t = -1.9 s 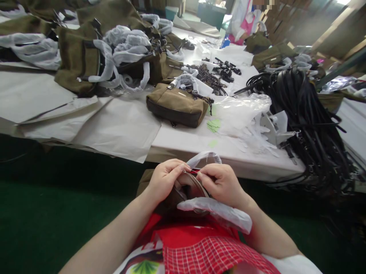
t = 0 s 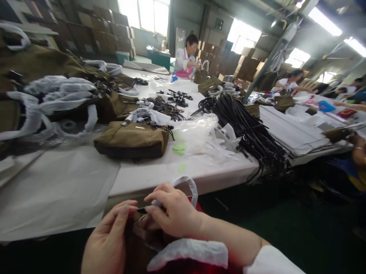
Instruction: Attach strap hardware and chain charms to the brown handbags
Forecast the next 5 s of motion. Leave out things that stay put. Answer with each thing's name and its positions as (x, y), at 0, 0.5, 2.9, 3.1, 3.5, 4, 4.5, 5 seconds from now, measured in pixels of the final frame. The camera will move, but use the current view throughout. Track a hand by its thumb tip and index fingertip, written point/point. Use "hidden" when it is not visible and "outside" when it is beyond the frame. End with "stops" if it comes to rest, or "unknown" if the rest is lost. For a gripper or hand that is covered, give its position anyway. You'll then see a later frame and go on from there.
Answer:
olive-brown handbag with white-wrapped handles: (153, 245) (138, 238) (163, 180) (159, 184) (152, 205) (129, 271) (127, 264) (140, 247)
coiled black strap with metal clasps: hidden hidden (138, 110) (126, 106) (118, 120) (118, 194) (146, 168) (148, 171)
right hand: (147, 209)/(143, 206) (143, 211)/(141, 225) (184, 163)/(180, 173) (184, 164)/(180, 175) (178, 176)/(176, 186) (153, 238)/(154, 250) (155, 216)/(157, 225) (147, 202)/(148, 209)

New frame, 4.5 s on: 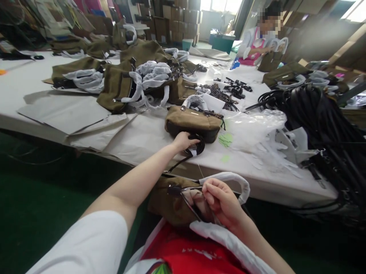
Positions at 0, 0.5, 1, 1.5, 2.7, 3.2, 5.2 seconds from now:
olive-brown handbag with white-wrapped handles: (182, 204) (187, 199) (177, 207) (174, 206) (175, 209) (178, 195) (190, 193)
left hand: (199, 141)/(195, 141) (181, 163)/(174, 156) (173, 172)/(176, 170) (173, 173)/(174, 165) (172, 172)/(175, 163) (173, 166)/(176, 166) (188, 179)/(186, 188)
right hand: (206, 184)/(204, 191) (196, 171)/(195, 177) (182, 179)/(183, 184) (180, 179)/(180, 183) (181, 181)/(180, 185) (181, 185)/(183, 181) (189, 178)/(190, 183)

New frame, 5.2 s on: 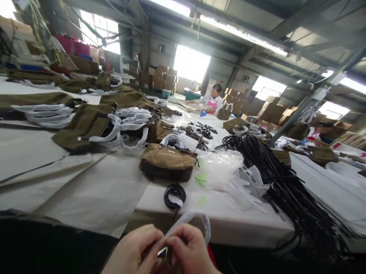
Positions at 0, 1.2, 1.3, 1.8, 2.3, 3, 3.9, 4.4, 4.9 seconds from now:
olive-brown handbag with white-wrapped handles: (166, 263) outside outside outside (158, 271) outside outside outside outside
coiled black strap with metal clasps: (174, 196) (177, 198) (176, 197) (176, 197) (176, 197) (175, 195) outside hidden hidden
left hand: (164, 240)/(161, 256) (164, 235)/(167, 245) (155, 234)/(160, 223) outside/(139, 253) (137, 244)/(139, 239) (170, 194)/(165, 192) outside/(173, 273) unknown
right hand: (166, 238)/(166, 246) (171, 234)/(167, 241) (187, 229)/(185, 239) outside/(192, 265) (199, 261)/(193, 252) (216, 265)/(214, 236) outside outside outside

